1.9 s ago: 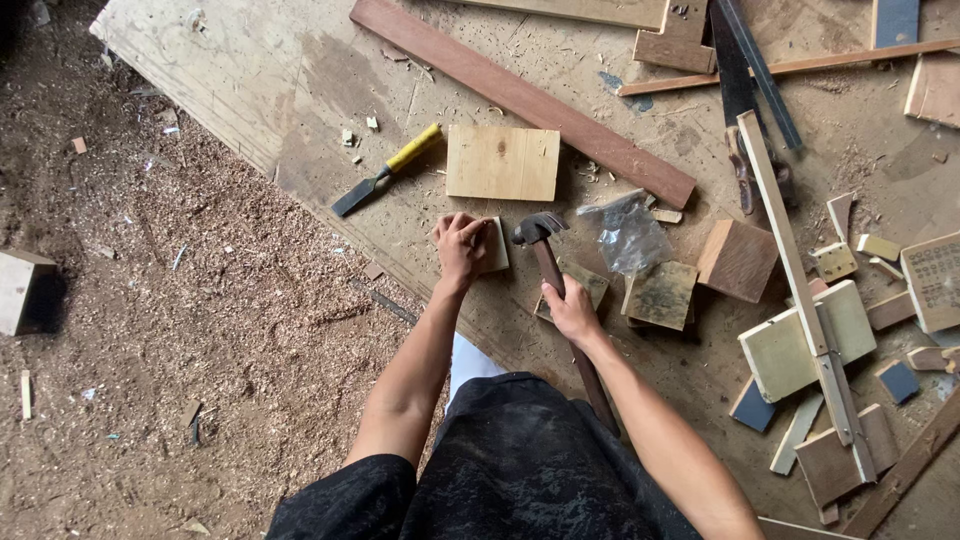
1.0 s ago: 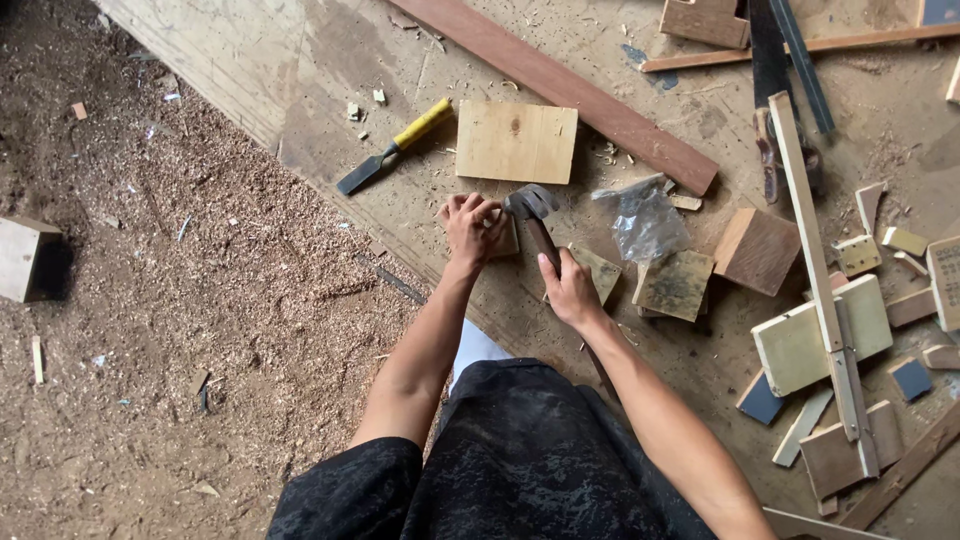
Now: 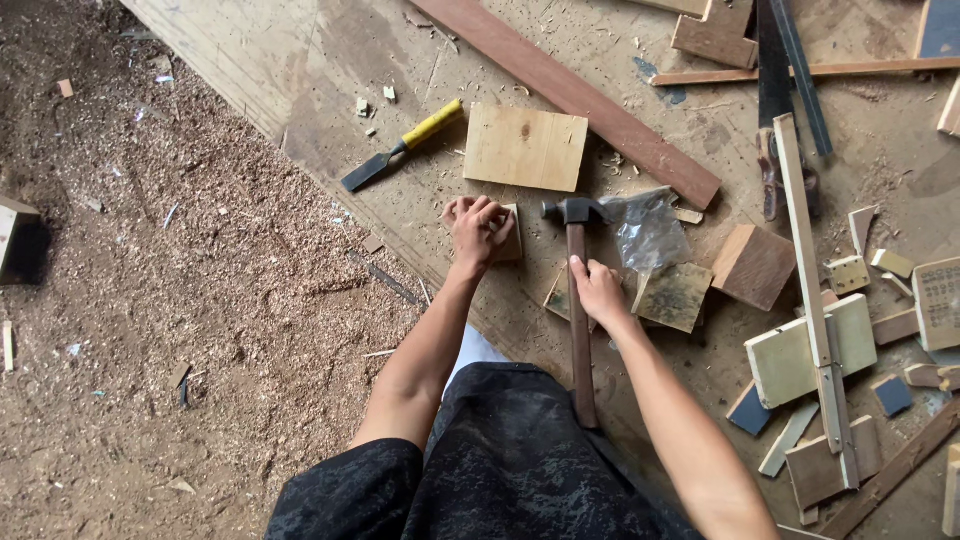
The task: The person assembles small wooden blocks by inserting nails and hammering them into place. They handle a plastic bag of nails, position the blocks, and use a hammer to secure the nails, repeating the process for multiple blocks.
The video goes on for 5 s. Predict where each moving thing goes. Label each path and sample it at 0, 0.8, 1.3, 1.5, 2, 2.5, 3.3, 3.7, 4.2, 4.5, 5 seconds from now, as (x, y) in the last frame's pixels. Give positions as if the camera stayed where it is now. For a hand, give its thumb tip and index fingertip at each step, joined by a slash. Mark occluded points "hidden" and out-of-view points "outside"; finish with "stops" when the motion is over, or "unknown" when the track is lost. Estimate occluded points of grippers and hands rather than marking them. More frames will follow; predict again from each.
claw hammer with wooden handle: (578, 278) (574, 277) (574, 277) (577, 280) (586, 273) (575, 258) (548, 269) (570, 276) (547, 280) stops
left hand: (511, 220)/(504, 218) (509, 225)/(507, 214) (504, 225)/(505, 215) (505, 221)/(505, 213) (504, 223)/(505, 213) (505, 219)/(505, 211) (504, 217)/(506, 207) (519, 250)/(492, 202) (512, 257)/(502, 213) stops
right hand: (573, 257)/(581, 276) (514, 219)/(513, 215) (572, 231)/(580, 221) (571, 258)/(589, 248) (562, 261)/(578, 250) (557, 245)/(560, 244) (537, 255)/(543, 249) (560, 262)/(560, 261) (541, 258)/(545, 256) (547, 255)/(550, 254) (543, 250)/(546, 255)

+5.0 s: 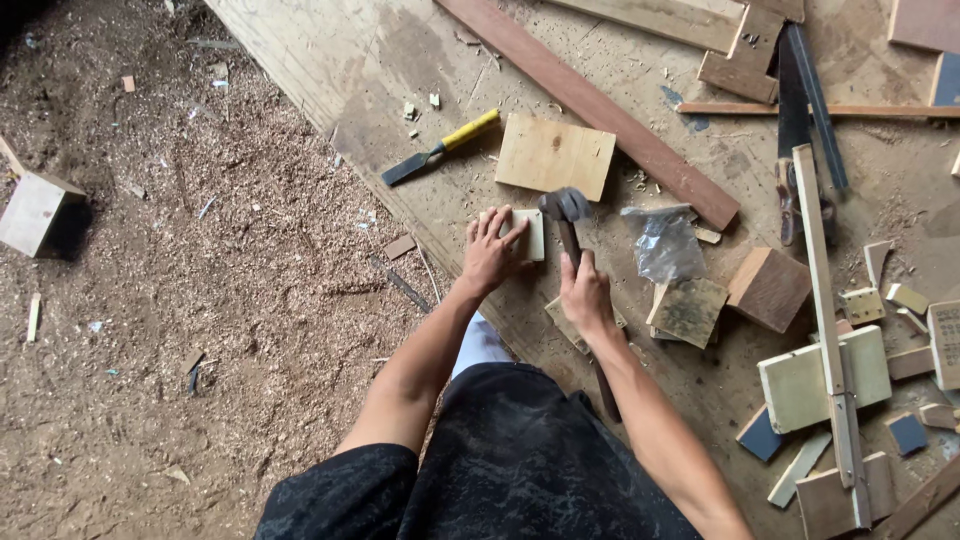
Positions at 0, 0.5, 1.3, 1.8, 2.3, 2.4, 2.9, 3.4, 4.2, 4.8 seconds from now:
claw hammer with wooden handle: (578, 270) (580, 285) (579, 293) (586, 270) (579, 273) (586, 270) (606, 286) (596, 289) stops
small pale square wooden block: (522, 235) (539, 242) (547, 240) (541, 243) (548, 243) (546, 245) (558, 243) stops
left hand: (528, 268)/(525, 223) (546, 274)/(531, 228) (554, 265)/(537, 227) (546, 265)/(534, 227) (544, 263)/(535, 226) (546, 265)/(536, 227) (559, 276)/(544, 233) (559, 275)/(541, 233) (546, 251)/(532, 223) (545, 249)/(532, 218)
right hand: (566, 259)/(568, 266) (570, 260)/(573, 273) (578, 255)/(566, 267) (574, 257)/(580, 258) (567, 259)/(574, 254) (575, 254)/(576, 251) (607, 247)/(595, 262) (582, 259)/(577, 272) (595, 246)/(584, 262) (586, 251)/(580, 268)

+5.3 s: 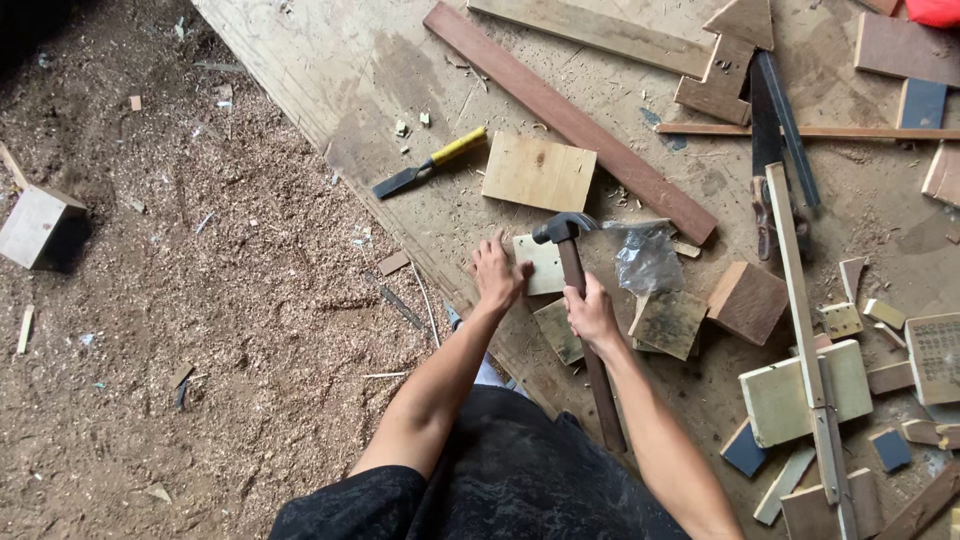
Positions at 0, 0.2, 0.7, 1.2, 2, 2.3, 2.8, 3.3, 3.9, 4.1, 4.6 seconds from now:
claw hammer with wooden handle: (581, 297) (589, 303) (600, 321) (574, 291) (589, 332) (575, 340) (576, 343) (595, 325) (580, 308) (592, 308) (592, 332)
small pale square wooden block: (538, 262) (541, 260) (517, 232) (518, 248) (502, 255) (503, 256) (504, 264) (508, 257) (506, 252) (508, 259) (528, 268)
left hand: (532, 260)/(503, 226) (550, 277)/(504, 249) (515, 274)/(493, 219) (495, 275)/(504, 230) (515, 290)/(507, 240) (513, 281)/(508, 241) (500, 299)/(511, 246) (525, 284)/(507, 232) (523, 285)/(507, 235) (529, 285)/(501, 237) (513, 310)/(516, 263)
right hand: (564, 284)/(566, 286) (583, 293)/(577, 289) (588, 304)/(595, 316) (565, 285)/(567, 277) (570, 338)/(584, 326) (547, 344)/(569, 337) (554, 346)/(567, 334) (582, 326)/(584, 328) (568, 309)/(577, 303) (580, 307)/(582, 320) (585, 311)/(585, 319)

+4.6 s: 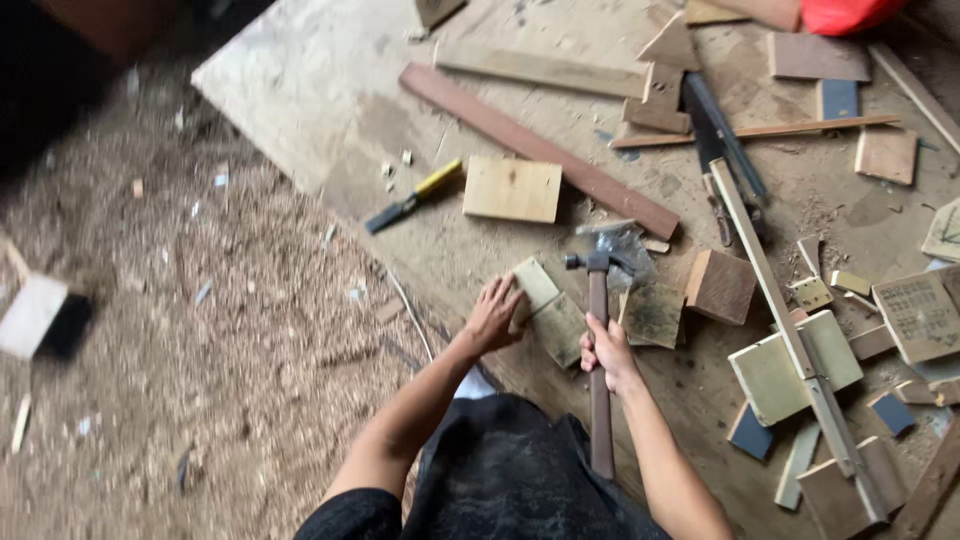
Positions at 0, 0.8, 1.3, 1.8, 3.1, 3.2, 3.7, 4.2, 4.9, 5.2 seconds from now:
claw hammer with wooden handle: (598, 333) (515, 320) (522, 306) (527, 297) (545, 314) (550, 316) (546, 345) (559, 328) (557, 310) (558, 301)
small pale square wooden block: (530, 288) (512, 279) (513, 273) (512, 271) (500, 271) stops
left hand: (522, 330)/(517, 285) (493, 302)/(514, 275) (489, 301)/(515, 277) (487, 299)/(515, 275) (525, 306)/(492, 267) (519, 311)/(495, 264) (491, 287)/(495, 263) (483, 291)/(496, 265) stops
right hand: (589, 315)/(590, 323) (529, 299)/(520, 309) (528, 293)/(523, 308) (528, 290)/(532, 305) (554, 309)/(545, 320) (556, 318)/(550, 330) (534, 351)/(549, 344) (539, 339)/(556, 313) (563, 321)/(561, 330) (564, 305)/(562, 332)

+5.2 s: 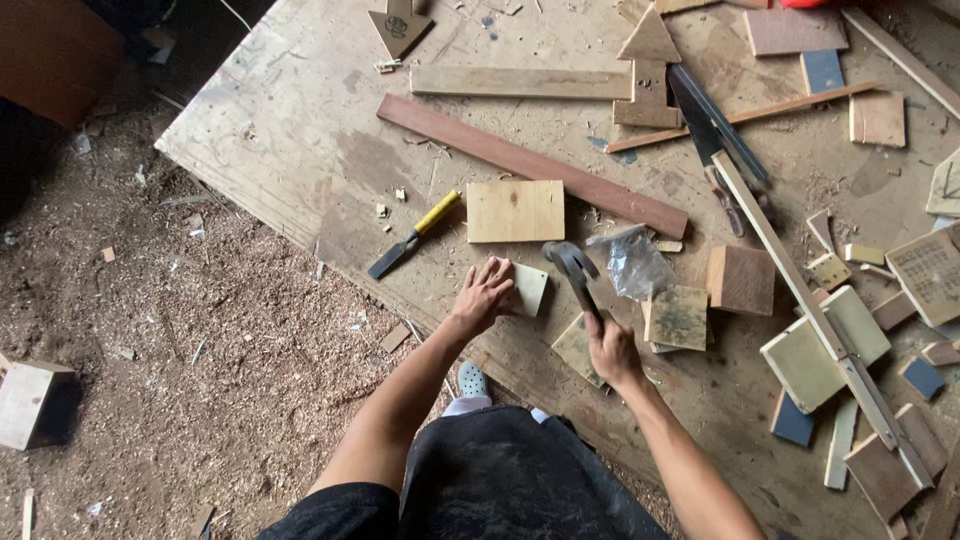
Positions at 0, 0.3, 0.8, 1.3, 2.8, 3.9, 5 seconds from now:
claw hammer with wooden handle: (593, 315) (597, 339) (592, 372) (588, 366) (603, 366) stops
small pale square wooden block: (522, 289) (523, 288) (519, 299) (519, 301) (497, 299) (501, 307) (501, 307)
clear plastic bag of nails: (636, 264) (636, 264) (636, 264) (636, 264) (627, 271) (617, 274) (586, 249)
left hand: (506, 314)/(511, 285) (529, 318)/(510, 283) (522, 331)/(510, 271) (522, 322)/(516, 273) (540, 318)/(551, 293) (574, 266)/(567, 262) (539, 242)/(536, 250)
right hand: (594, 317)/(594, 343) (592, 345)/(596, 347) (569, 381)/(587, 373) (564, 384)/(589, 372) (606, 312)/(613, 301) (631, 293)/(603, 280) (592, 298)/(582, 296)

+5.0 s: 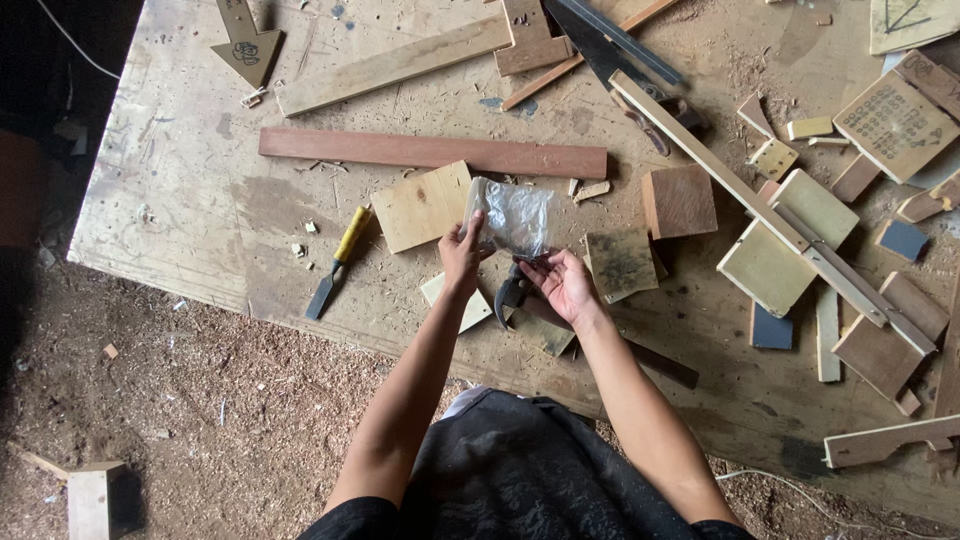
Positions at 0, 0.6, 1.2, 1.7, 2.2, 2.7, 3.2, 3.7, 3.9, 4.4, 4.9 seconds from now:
clear plastic bag of nails: (510, 218) (551, 209) (573, 194) stops
left hand: (476, 213)/(481, 217) (536, 245)/(540, 239) (527, 246)/(527, 238) (469, 264)/(471, 255) (436, 302)/(439, 294) (487, 332)/(487, 319) (458, 304)/(458, 298) (453, 314)/(454, 306) (439, 311)/(440, 305) (416, 323)/(417, 317) (403, 321)/(403, 314)
right hand: (551, 252)/(540, 253) (588, 241)/(586, 236) (578, 254)/(568, 245) (590, 231)/(583, 224) (540, 268)/(520, 272) (506, 286)/(473, 309) (473, 308)/(469, 291) (460, 315)/(458, 308) (492, 282)/(489, 269) (475, 303)/(485, 248) (462, 305)/(485, 273)

